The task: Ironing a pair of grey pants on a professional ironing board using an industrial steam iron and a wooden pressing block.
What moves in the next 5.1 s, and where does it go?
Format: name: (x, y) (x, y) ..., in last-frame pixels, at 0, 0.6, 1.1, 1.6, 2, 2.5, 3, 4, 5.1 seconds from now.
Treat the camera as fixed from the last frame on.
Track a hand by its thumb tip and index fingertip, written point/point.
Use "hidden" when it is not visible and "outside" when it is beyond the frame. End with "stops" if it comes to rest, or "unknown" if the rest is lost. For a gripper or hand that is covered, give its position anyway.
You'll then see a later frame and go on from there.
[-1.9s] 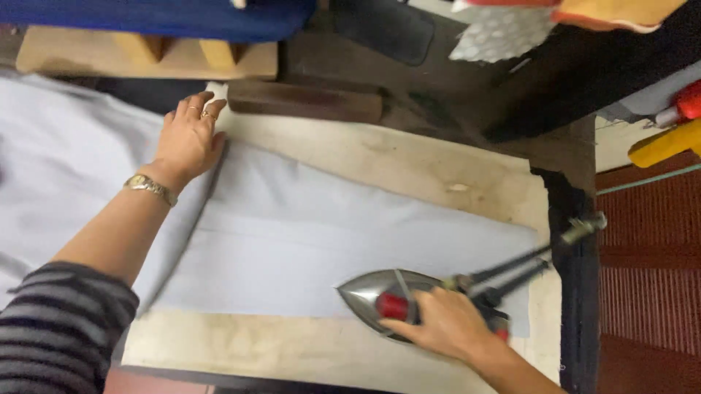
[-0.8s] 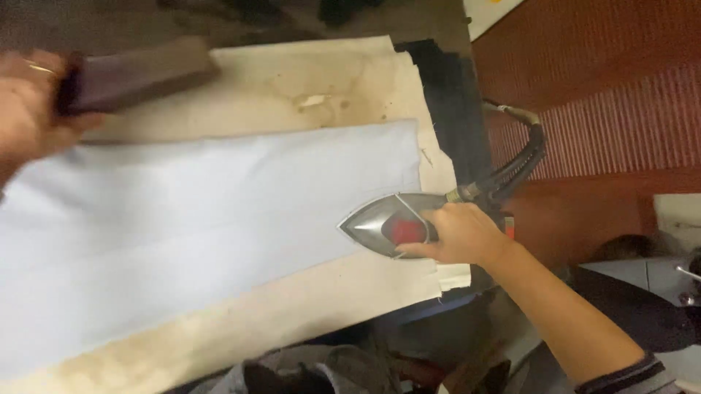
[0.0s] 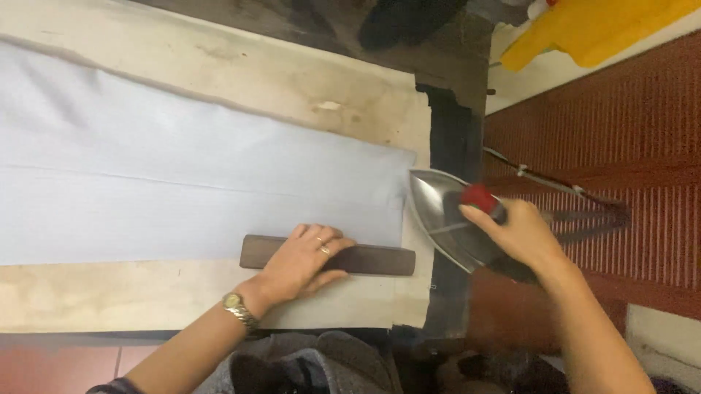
steam iron with red knob: (466, 224) (351, 206) (389, 158) (394, 151) (420, 146) (414, 181) (390, 168) (292, 136) (436, 166)
left hand: (342, 272)/(348, 241) (91, 193)/(82, 177) (91, 189)/(82, 175) (96, 183)/(84, 171) (93, 187)/(81, 175) (184, 154)/(185, 135) (168, 118)/(173, 92) (148, 117)/(152, 91) (114, 105)/(115, 73)
right hand: (462, 212)/(479, 232) (339, 215)/(380, 212) (386, 157)/(421, 170) (389, 141)/(427, 156) (418, 119)/(448, 145) (410, 183)/(440, 180) (386, 168)/(418, 177) (282, 125)/(327, 136) (438, 145)/(468, 170)

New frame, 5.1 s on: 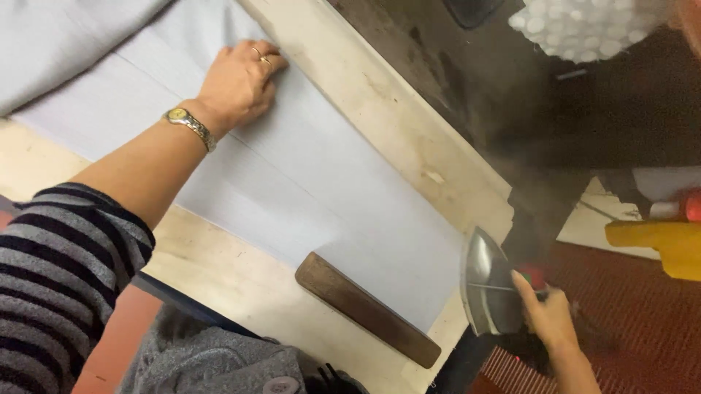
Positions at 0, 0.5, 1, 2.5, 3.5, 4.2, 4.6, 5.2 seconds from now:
steam iron with red knob: (501, 290) (449, 268) (301, 181) (451, 244) (275, 70) (296, 100) (340, 159) (289, 84)
left hand: (267, 86)/(285, 62) (231, 184)/(201, 131) (178, 160)/(117, 111) (182, 147)/(129, 94) (162, 137)/(103, 83) (166, 135)/(113, 88) (172, 133)/(119, 86) (200, 156)/(166, 106)
right hand: (514, 274)/(531, 313) (455, 266)/(467, 275) (285, 168)/(326, 185) (456, 243)/(473, 259) (248, 21)/(300, 71) (273, 61)/(326, 98) (344, 140)/(382, 172) (264, 38)/(321, 74)

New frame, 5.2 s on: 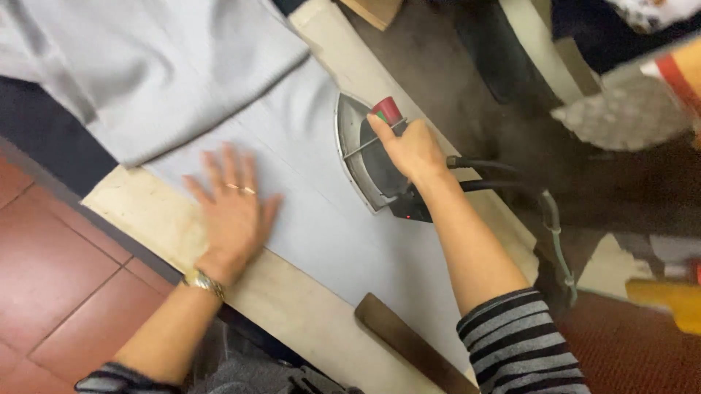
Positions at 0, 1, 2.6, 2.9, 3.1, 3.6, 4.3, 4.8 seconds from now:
steam iron with red knob: (378, 156) (507, 317) (524, 373) (501, 330) (479, 288) (322, 176) stops
dark wooden pressing block: (414, 348) (424, 250) (406, 264) (275, 234) (250, 232) (244, 217) stops
light grey pants: (235, 120) (235, 120) (235, 120) (235, 120) (235, 120) (216, 112) (202, 85) (216, 91)
left hand: (287, 207)/(265, 164) (391, 252)/(410, 231) (389, 274)/(413, 249) (258, 249)/(289, 219) (237, 240)/(263, 209) (267, 27)/(263, 19) (204, 45)/(168, 30) (293, 3)/(268, 8)
right hand: (370, 124)/(401, 147) (514, 296)/(527, 333) outside/(554, 368) unknown

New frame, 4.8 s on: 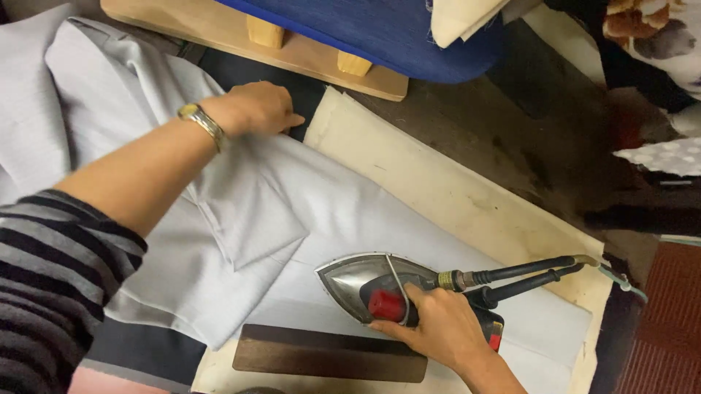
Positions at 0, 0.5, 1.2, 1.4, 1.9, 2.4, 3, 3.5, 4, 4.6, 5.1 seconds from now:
steam iron with red knob: (394, 293) (397, 294) (396, 294) (396, 295) (377, 269) (362, 176) (435, 262) (367, 280) (332, 192) (344, 189) (350, 178)
left hand: (306, 117)/(281, 125) (304, 142)/(296, 144) (308, 135)/(299, 135) (310, 131)/(305, 134) (295, 128)/(280, 126) (281, 150)/(271, 138) (269, 240)/(267, 234) (238, 226)/(237, 219) (261, 243)/(258, 235) (340, 357)/(339, 341) (345, 378)/(343, 349)
right hand: (374, 326)/(414, 312) (375, 326)/(419, 313) (373, 327)/(418, 315) (373, 328)/(419, 317) (355, 278)/(400, 282) (345, 154)/(382, 173) (428, 239)/(450, 261) (353, 283)/(390, 286) (310, 164)/(357, 188) (325, 155)/(371, 183) (330, 142)/(382, 165)

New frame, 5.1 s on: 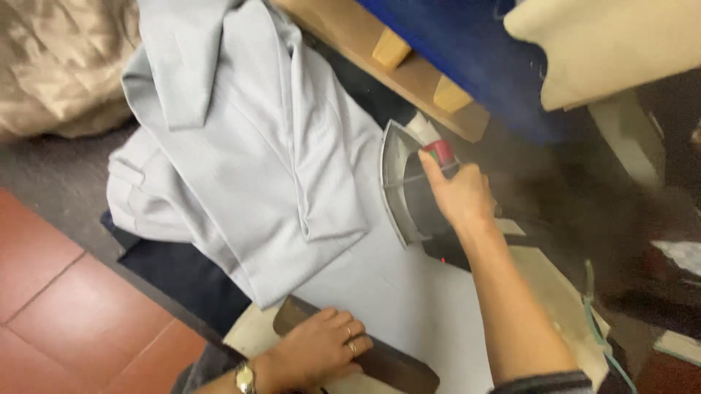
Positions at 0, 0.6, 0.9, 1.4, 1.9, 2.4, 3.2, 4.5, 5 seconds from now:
steam iron with red knob: (424, 189) (470, 272) (469, 268) (436, 198) (504, 296) (590, 387) (598, 388) (611, 314) (601, 300)
dark wooden pressing block: (356, 348) (353, 349) (353, 346) (353, 348) (363, 323) (431, 201) (464, 245) (485, 209) (480, 196)
left hand: (363, 371)/(367, 343) (358, 367)/(362, 340) (358, 370)/(363, 343) (344, 363)/(368, 333) (334, 330)/(383, 314) (415, 221)/(435, 194) (447, 258)/(467, 233) (473, 203)/(485, 192) (389, 327)/(405, 303)
right hand: (422, 153)/(452, 187) (474, 246)/(492, 281) (472, 252)/(489, 281) (429, 162)/(453, 189) (492, 265)/(501, 295) (574, 373)/outside (590, 375)/(587, 363) (630, 283)/(619, 289) unknown

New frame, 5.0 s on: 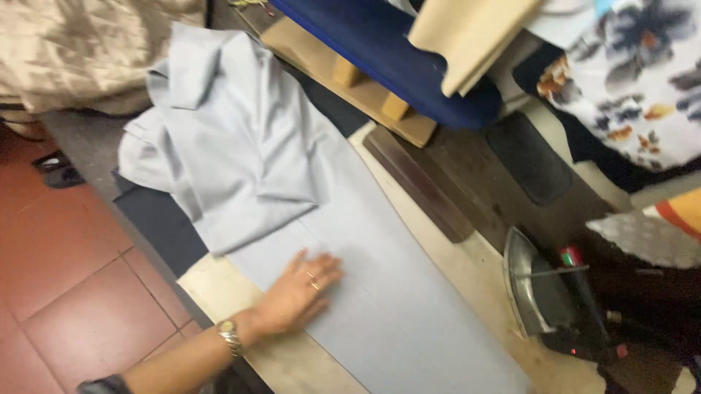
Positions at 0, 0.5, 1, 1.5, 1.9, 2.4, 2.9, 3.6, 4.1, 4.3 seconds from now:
light grey pants: (301, 213) (275, 203) (279, 201) (289, 212) (292, 212) (299, 218) (307, 212) (312, 228) (318, 240) (312, 244)
left hand: (326, 296)/(340, 270) (177, 136)/(183, 111) (209, 100)/(201, 100) (250, 150)/(222, 100) (253, 130)/(262, 128) (358, 370)/(372, 365) (352, 326)/(351, 311) (384, 279)/(396, 263) (212, 135)/(201, 117) (305, 142)/(317, 142)

